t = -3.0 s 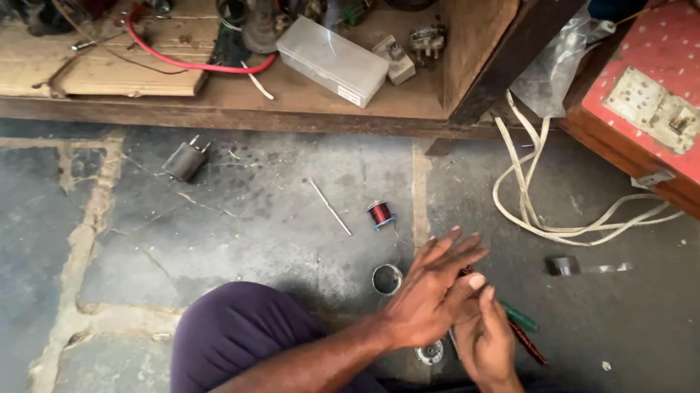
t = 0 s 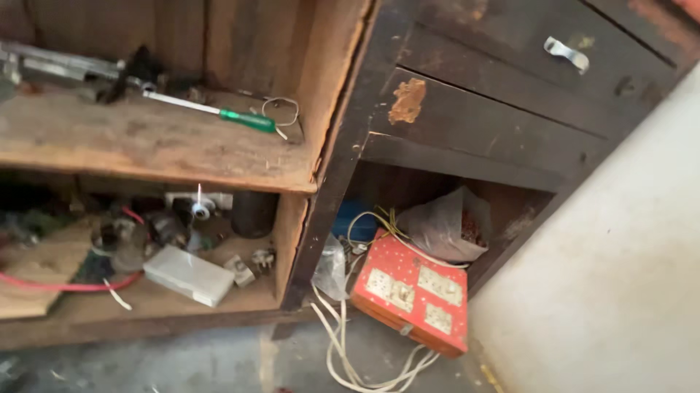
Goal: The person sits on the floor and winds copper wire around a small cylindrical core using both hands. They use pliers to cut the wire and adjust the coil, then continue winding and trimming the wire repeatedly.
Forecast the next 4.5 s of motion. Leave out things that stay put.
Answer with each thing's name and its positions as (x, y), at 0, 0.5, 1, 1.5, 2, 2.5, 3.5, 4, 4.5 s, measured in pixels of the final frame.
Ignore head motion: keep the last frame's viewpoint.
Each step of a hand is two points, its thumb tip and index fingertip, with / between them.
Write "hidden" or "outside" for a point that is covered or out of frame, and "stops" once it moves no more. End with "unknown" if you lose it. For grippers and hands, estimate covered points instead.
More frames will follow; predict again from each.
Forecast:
hand-wound bundle of copper wire: hidden (275, 384) outside outside outside outside hidden hidden hidden
left hand: (286, 386)/(289, 370) outside/(290, 389) outside outside outside outside outside unknown

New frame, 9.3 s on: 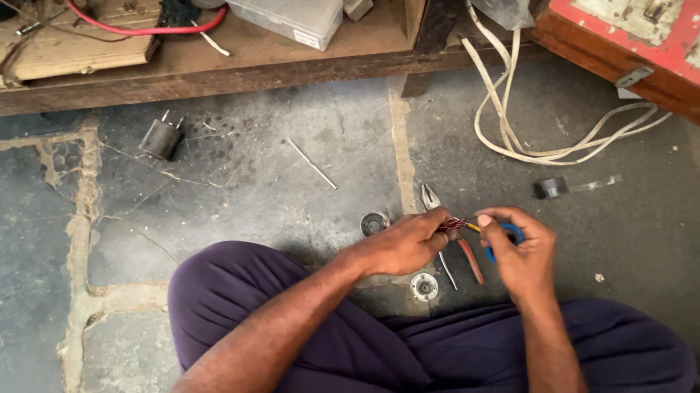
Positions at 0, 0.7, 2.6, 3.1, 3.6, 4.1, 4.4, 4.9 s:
blue spool of copper wire: (503, 239) (426, 253) hidden (391, 282) (442, 286) (568, 233) (527, 231) (414, 269)
hand-wound bundle of copper wire: (453, 224) hidden hidden hidden (418, 178) (467, 247) (434, 222) (380, 183)
left hand: (455, 237)/(453, 229) (420, 182)/(432, 187) (445, 182)/(450, 185) (349, 145)/(359, 150) (446, 206)/(421, 174) (470, 259)/(462, 244) (451, 203)/(451, 209) (369, 155)/(387, 172)
right hand: (482, 219)/(480, 215) (415, 241)/(420, 215) (365, 191)/(373, 170) (377, 268)/(378, 243) (421, 298)/(422, 267) (539, 233)/(547, 209) (515, 229)/(511, 209) (397, 278)/(410, 267)

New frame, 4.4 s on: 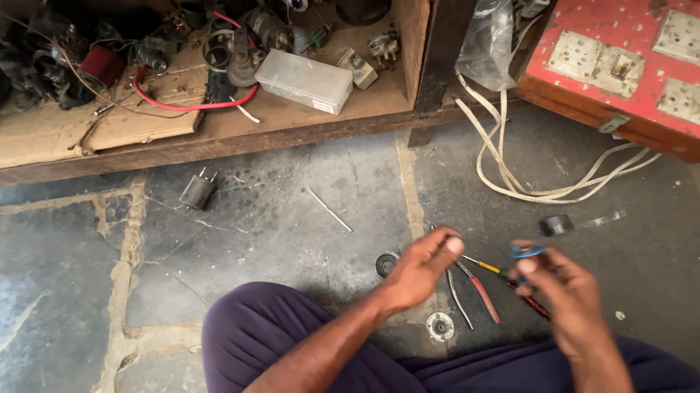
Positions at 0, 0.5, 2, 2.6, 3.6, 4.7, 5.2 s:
blue spool of copper wire: (529, 266) (426, 306) (424, 297) (435, 286) (432, 278) (444, 282) (423, 271)
hand-wound bundle of copper wire: (444, 261) (391, 225) (413, 237) (413, 226) (394, 220) hidden (403, 227)
left hand: (458, 242)/(459, 248) (380, 200)/(397, 215) (403, 210)/(418, 233) (417, 212)/(428, 208) (377, 194)/(403, 203) (423, 221)/(428, 232) (392, 209)/(419, 204)
right hand: (524, 265)/(519, 247) (413, 317)/(425, 307) (414, 294)/(417, 294) (415, 296)/(432, 273) (421, 291)/(438, 260) (450, 264)/(445, 274) (416, 286)/(429, 262)

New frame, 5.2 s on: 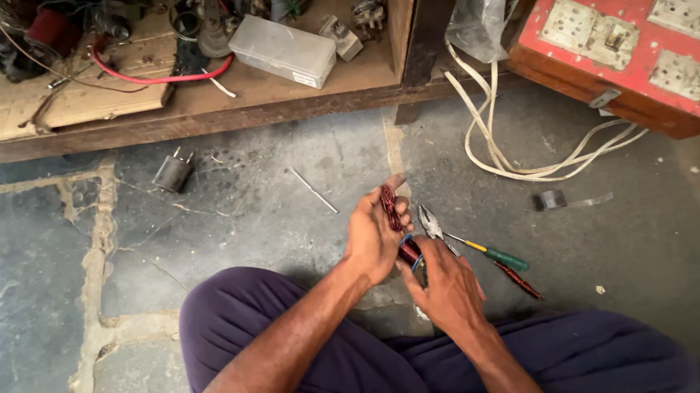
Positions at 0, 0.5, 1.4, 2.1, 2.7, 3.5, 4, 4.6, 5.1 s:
blue spool of copper wire: (411, 252) (428, 255) (512, 248) (436, 243) (468, 239) (512, 252) (427, 245) (437, 244) (440, 283)
hand-wound bundle of copper wire: (390, 207) (418, 204) (474, 259) (408, 228) (432, 242) (466, 261) (416, 231) (365, 199) (376, 204)
left hand: (379, 189)/(407, 183) (421, 196)/(428, 188) (480, 272)/(480, 269) (406, 194)/(422, 205) (399, 186)/(411, 198) (484, 279)/(471, 268) (407, 198)/(422, 217) (343, 175)/(369, 191) (432, 204)/(429, 200)
right hand: (404, 268)/(417, 243) (419, 265)/(427, 251) (544, 226)/(505, 228) (436, 241)/(440, 238) (478, 224)/(464, 240) (528, 221)/(498, 238) (429, 246)/(437, 235) (447, 240)/(430, 249) (431, 293)/(432, 280)

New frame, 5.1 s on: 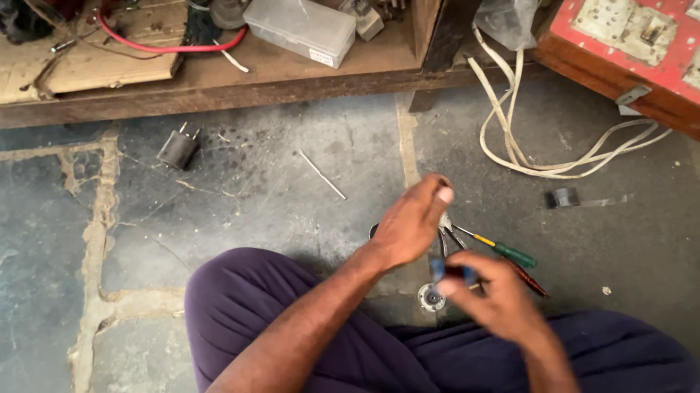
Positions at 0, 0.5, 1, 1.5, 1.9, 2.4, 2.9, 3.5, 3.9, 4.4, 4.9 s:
blue spool of copper wire: (453, 274) (523, 247) (425, 246) (421, 235) hidden hidden hidden (434, 253) (451, 222) (464, 221) (465, 219)
hand-wound bundle of copper wire: (389, 190) (401, 195) (413, 200) (446, 223) (474, 243) (475, 239) (466, 235) (446, 256) (509, 223) (446, 275) (519, 219)
left hand: (450, 193)/(444, 189) (485, 243)/(473, 240) (404, 174)/(422, 196) (475, 260)/(475, 192) (478, 263)/(473, 228) (464, 250)/(459, 239) (452, 245)/(458, 197) (441, 277)/(456, 221) (447, 239)/(457, 208) (456, 235)/(469, 206) (474, 230)/(455, 200)
right hand: (441, 284)/(442, 270) (542, 217)/(517, 232) (415, 249)/(424, 240) (478, 235)/(464, 229) (475, 238)/(473, 235) (476, 234)/(474, 227) (458, 248)/(468, 221) (457, 260)/(450, 265) (520, 223)/(498, 225) (460, 279)/(455, 283) (535, 217)/(508, 217)

